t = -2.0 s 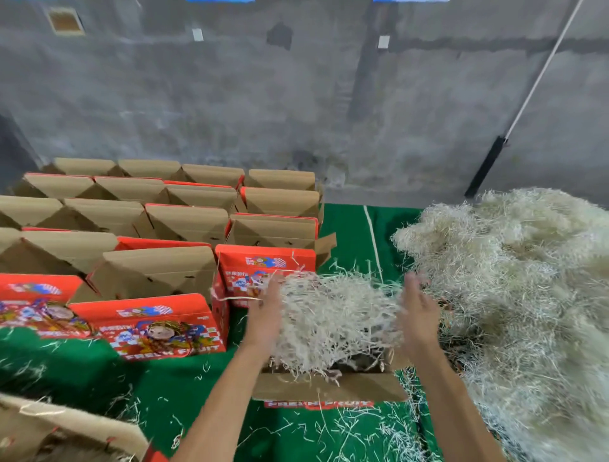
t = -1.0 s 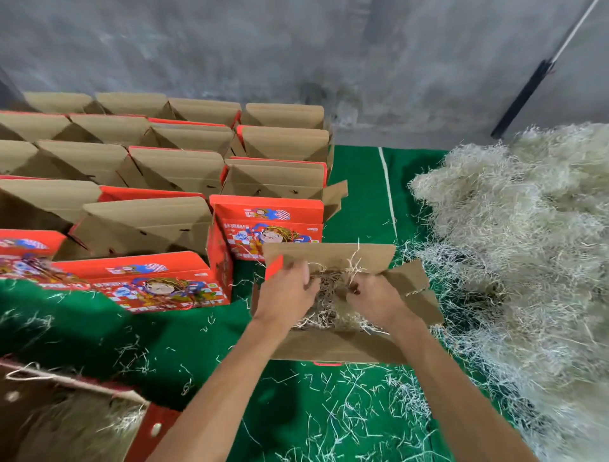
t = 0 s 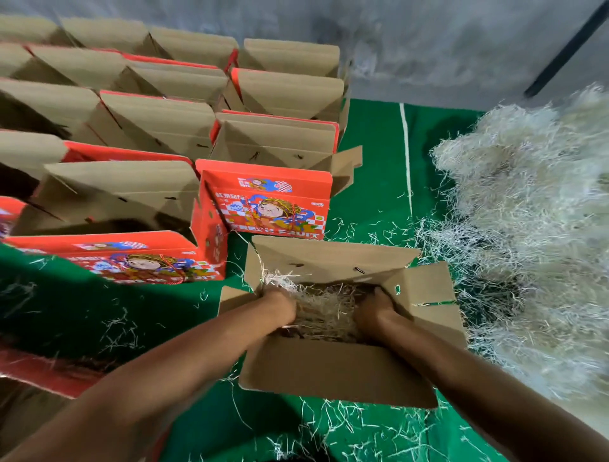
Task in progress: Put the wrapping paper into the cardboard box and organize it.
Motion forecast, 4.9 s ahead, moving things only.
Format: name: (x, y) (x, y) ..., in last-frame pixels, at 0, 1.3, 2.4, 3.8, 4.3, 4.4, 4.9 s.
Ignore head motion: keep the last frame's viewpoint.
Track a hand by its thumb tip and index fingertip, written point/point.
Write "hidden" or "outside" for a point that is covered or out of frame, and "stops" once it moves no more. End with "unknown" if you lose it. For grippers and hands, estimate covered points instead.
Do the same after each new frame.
red cardboard fruit box: (341, 326) (341, 326) (341, 326) (324, 307) (240, 305) (224, 302) (138, 287)
bunch of shredded wrapping paper: (322, 310) (328, 313) (323, 306) (34, 284) stops
left hand: (277, 312)/(278, 306) (301, 329)/(292, 317) (288, 307)/(287, 298) (403, 432)/(396, 360) (282, 380)/(301, 346) (254, 369)/(271, 345) (105, 342)/(125, 323)
right hand: (361, 326)/(366, 317) (356, 315)/(357, 308) (354, 309)/(343, 289) (413, 308)/(413, 302) (322, 311)/(323, 312) (302, 309)/(304, 312) (183, 306)/(189, 307)

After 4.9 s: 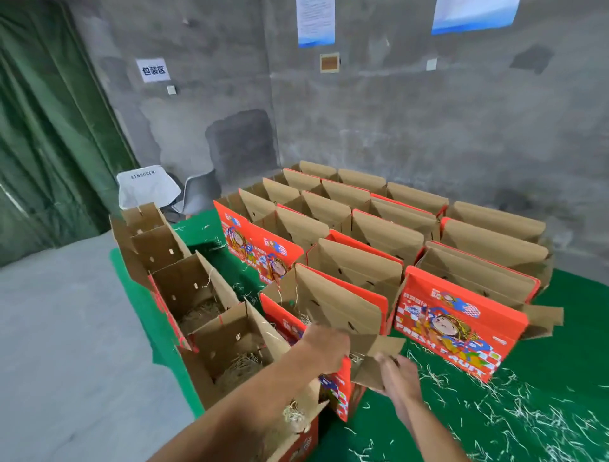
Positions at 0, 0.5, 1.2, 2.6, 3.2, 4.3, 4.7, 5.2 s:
red cardboard fruit box: (324, 333) (265, 287) (270, 299) stops
red cardboard fruit box: (357, 271) (357, 271) (344, 289) (439, 424) (496, 453) (472, 431) stops
left hand: (334, 351)/(342, 347) (291, 317)/(294, 319) (354, 296)/(371, 283) outside outside outside outside outside
right hand: (375, 359)/(377, 363) (304, 324)/(295, 328) (381, 291)/(359, 303) outside outside outside outside outside

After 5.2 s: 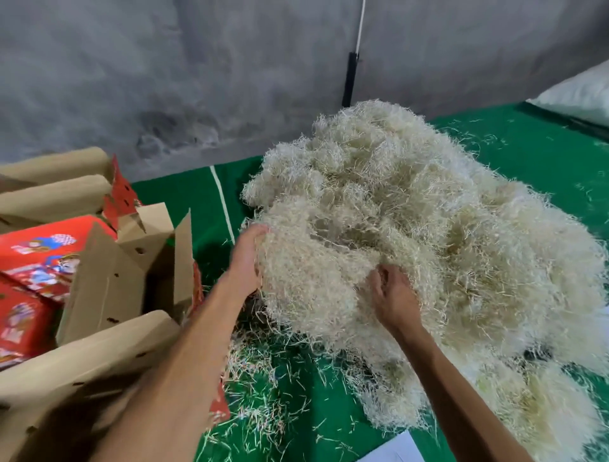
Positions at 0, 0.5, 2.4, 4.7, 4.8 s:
bunch of shredded wrapping paper: (314, 276) (245, 246) outside (67, 385) (55, 377)
left hand: (273, 229)/(278, 236) (195, 216)/(224, 222) outside (22, 354)/(24, 342) outside
right hand: (370, 270)/(378, 264) (256, 297)/(290, 255) outside (101, 330)/(91, 368) (164, 296)/(159, 337)

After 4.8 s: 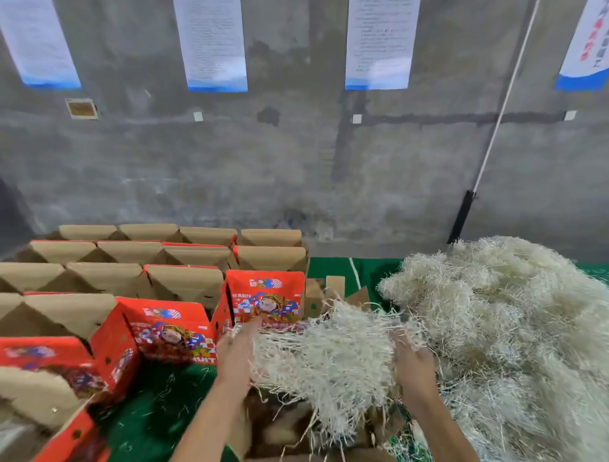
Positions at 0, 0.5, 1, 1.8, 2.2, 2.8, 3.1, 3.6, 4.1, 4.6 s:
bunch of shredded wrapping paper: (331, 364) (311, 368) (307, 385) (319, 412) (307, 410) (312, 414) (307, 405) (307, 394) (314, 408) (310, 417)
left hand: (271, 325)/(256, 331) (268, 322)/(249, 334) (250, 351)/(271, 371) (283, 381)/(266, 395) (264, 395)/(262, 397) (298, 432)/(278, 414) (289, 423)/(260, 417) (301, 401)/(286, 372) (266, 390)/(258, 385) (290, 394)/(279, 379)
right hand: (392, 337)/(397, 362) (361, 330)/(350, 340) (341, 350)/(332, 385) (351, 385)/(365, 389) (337, 394)/(356, 407) (331, 424)/(341, 426) (343, 409)/(344, 400) (320, 383)/(317, 378) (373, 380)/(371, 383) (333, 402)/(342, 414)

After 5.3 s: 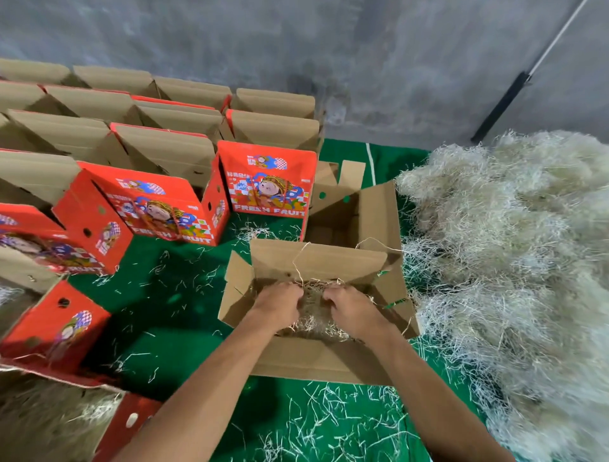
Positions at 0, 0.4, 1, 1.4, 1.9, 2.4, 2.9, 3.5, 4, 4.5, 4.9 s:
red cardboard fruit box: (319, 314) (319, 314) (319, 314) (319, 314) (319, 314) (319, 314) (319, 314) (319, 314) (319, 314) (326, 336) (319, 339)
bunch of shredded wrapping paper: (316, 310) (309, 314) (309, 311) (307, 311) (307, 309) (306, 312) (310, 314) (309, 321) (311, 328) (385, 397) (385, 397)
left hand: (292, 310)/(297, 308) (282, 322)/(291, 312) (306, 335)/(304, 333) (284, 329)/(286, 315) (285, 329)/(281, 324) (279, 324)/(280, 315) (279, 329)/(276, 325) (289, 337)/(285, 335) (291, 318)/(287, 308) (366, 358)/(361, 356) (313, 381)/(325, 361)
right hand: (339, 305)/(327, 301) (331, 329)/(330, 301) (335, 321)/(331, 315) (329, 332)/(326, 316) (329, 342)/(326, 338) (315, 312)/(314, 308) (335, 340)/(338, 339) (338, 328)/(336, 323) (335, 308)/(335, 304) (390, 305)/(378, 283) (378, 306)/(383, 276)

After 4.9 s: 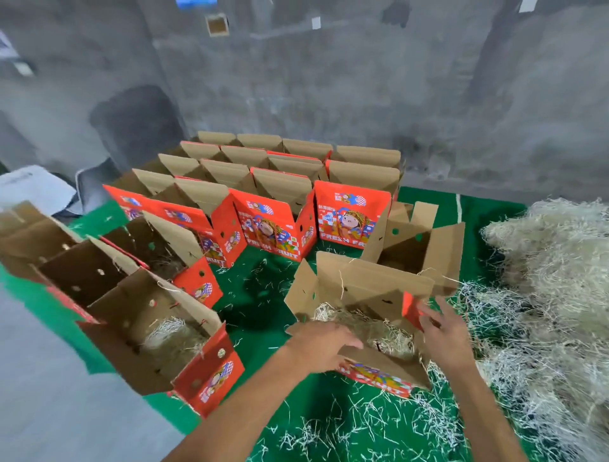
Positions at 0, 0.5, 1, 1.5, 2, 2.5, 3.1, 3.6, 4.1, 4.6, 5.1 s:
red cardboard fruit box: (360, 326) (284, 315) (214, 281) (158, 247) (129, 232) (197, 254) (197, 254) (197, 254) (197, 254) (197, 254) hidden
red cardboard fruit box: (411, 248) (411, 248) (411, 248) (411, 248) (411, 248) (411, 248) (408, 263) (378, 273) (383, 300) (365, 305) (388, 287)
left hand: (349, 359)/(363, 349) (261, 321)/(278, 318) (208, 283)/(212, 279) (170, 262)/(171, 258) (172, 256)/(176, 252) (294, 240)/(300, 239) (406, 287)/(414, 288) (387, 318)/(389, 287) (381, 297)/(381, 302) (422, 307)/(419, 318) outside
right hand: (420, 318)/(430, 296) (345, 306)/(343, 307) (272, 290)/(267, 290) (216, 268)/(211, 272) (186, 259)/(184, 263) (302, 240)/(295, 242) (462, 297)/(456, 292) (442, 283)/(437, 290) (456, 290)/(443, 305) (461, 315)/(467, 308) outside

